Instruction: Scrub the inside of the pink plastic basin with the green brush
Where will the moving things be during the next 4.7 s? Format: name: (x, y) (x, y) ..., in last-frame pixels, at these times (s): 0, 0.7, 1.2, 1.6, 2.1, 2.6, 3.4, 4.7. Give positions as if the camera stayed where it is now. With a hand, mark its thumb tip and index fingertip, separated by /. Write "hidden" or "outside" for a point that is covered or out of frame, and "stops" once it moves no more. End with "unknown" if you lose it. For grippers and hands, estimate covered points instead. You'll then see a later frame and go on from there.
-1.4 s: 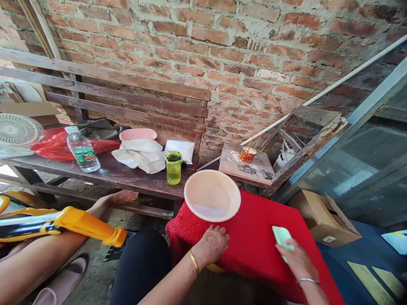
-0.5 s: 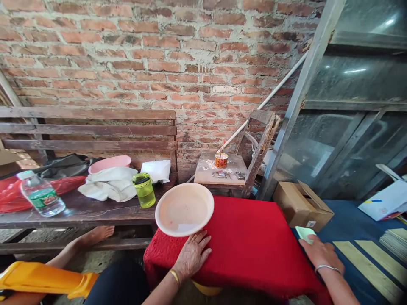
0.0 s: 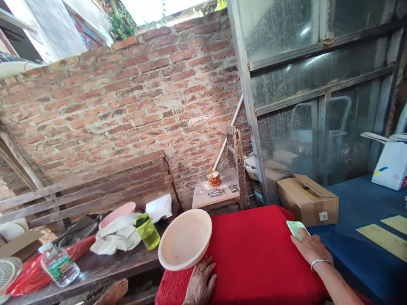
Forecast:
light green scrub brush: (297, 230) (285, 228) (238, 233) (233, 227) (226, 219) (257, 213) hidden (324, 243)
right hand: (294, 231)/(299, 229) (282, 234)/(287, 230) (240, 243)/(239, 237) unknown

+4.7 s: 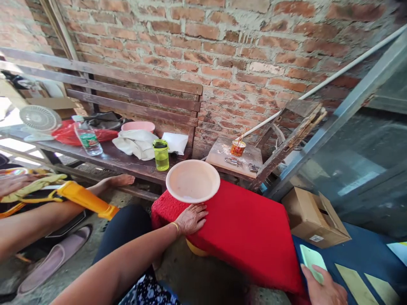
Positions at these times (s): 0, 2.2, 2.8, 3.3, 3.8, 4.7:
light green scrub brush: (313, 263) outside (233, 225) (245, 222) (280, 232) (287, 233)
right hand: (302, 259)/(309, 262) outside (234, 236)/(235, 228) (242, 231)/(246, 226) (278, 238)/(280, 234) (284, 234)/(284, 233)

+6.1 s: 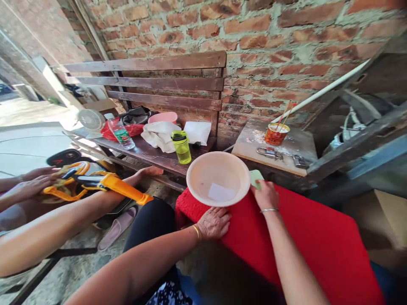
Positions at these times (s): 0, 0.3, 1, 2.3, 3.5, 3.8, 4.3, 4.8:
light green scrub brush: (256, 179) (276, 185) hidden (315, 263) (305, 262) outside (312, 280) (280, 255)
left hand: (229, 223)/(232, 217) (227, 222)/(233, 216) (228, 220)/(233, 215) (225, 216)/(230, 213) (226, 218)/(231, 214) (227, 218)/(233, 215) (229, 219)/(233, 215) (227, 222)/(231, 220)
right hand: (254, 187)/(257, 184) (271, 192)/(275, 188) unknown

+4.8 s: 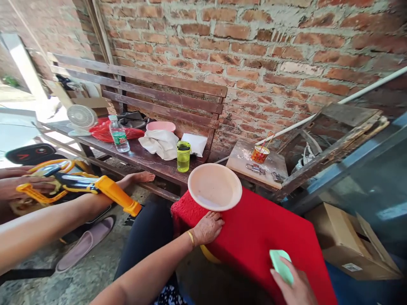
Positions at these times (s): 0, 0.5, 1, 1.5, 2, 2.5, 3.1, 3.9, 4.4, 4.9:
light green scrub brush: (264, 253) (245, 238) (218, 223) (219, 231) (276, 262) (250, 224) (304, 256) (317, 260) (281, 221) (297, 242)
left hand: (221, 227)/(224, 225) (214, 212)/(217, 207) (211, 210)/(213, 208) (213, 210)/(217, 207) (209, 208)/(215, 208) (207, 207)/(212, 209) (208, 209)/(214, 207) (210, 211)/(217, 207) (209, 209)/(216, 206) (208, 208)/(215, 204)

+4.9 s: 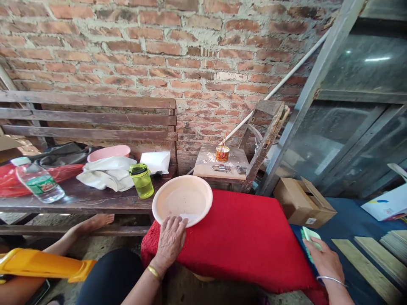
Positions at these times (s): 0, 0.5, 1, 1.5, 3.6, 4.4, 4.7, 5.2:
light green scrub brush: (268, 221) (286, 235) (252, 231) (294, 233) hidden (210, 244) (215, 239) (231, 263)
left hand: (181, 228)/(188, 220) (198, 248)/(202, 236) (194, 245)/(199, 234) (196, 245)/(199, 235) (175, 244)/(177, 245) (171, 238)/(174, 240) (174, 239)/(178, 240) (203, 273)/(208, 240)

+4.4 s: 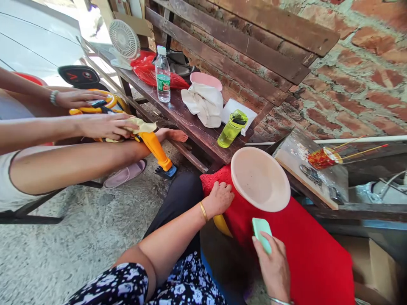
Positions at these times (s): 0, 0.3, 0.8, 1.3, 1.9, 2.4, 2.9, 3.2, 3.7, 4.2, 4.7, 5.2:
light green scrub brush: (262, 233) (267, 233) (273, 265) outside (281, 287) outside outside outside outside outside (272, 247) outside
left hand: (229, 197)/(229, 199) (233, 201)/(233, 203) (237, 239)/(256, 225) (236, 235)/(257, 224) (236, 235)/(256, 223) (235, 234)/(256, 223) (235, 232)/(255, 222) (233, 230)/(253, 221) (233, 227)/(253, 220) (232, 227)/(253, 220) (232, 228)/(253, 220) (233, 230)/(253, 220)
right hand: (257, 239)/(261, 233) (262, 241)/(265, 234) (272, 275)/(277, 267) (273, 292)/(299, 290) (277, 290)/(293, 287) outside outside outside unknown

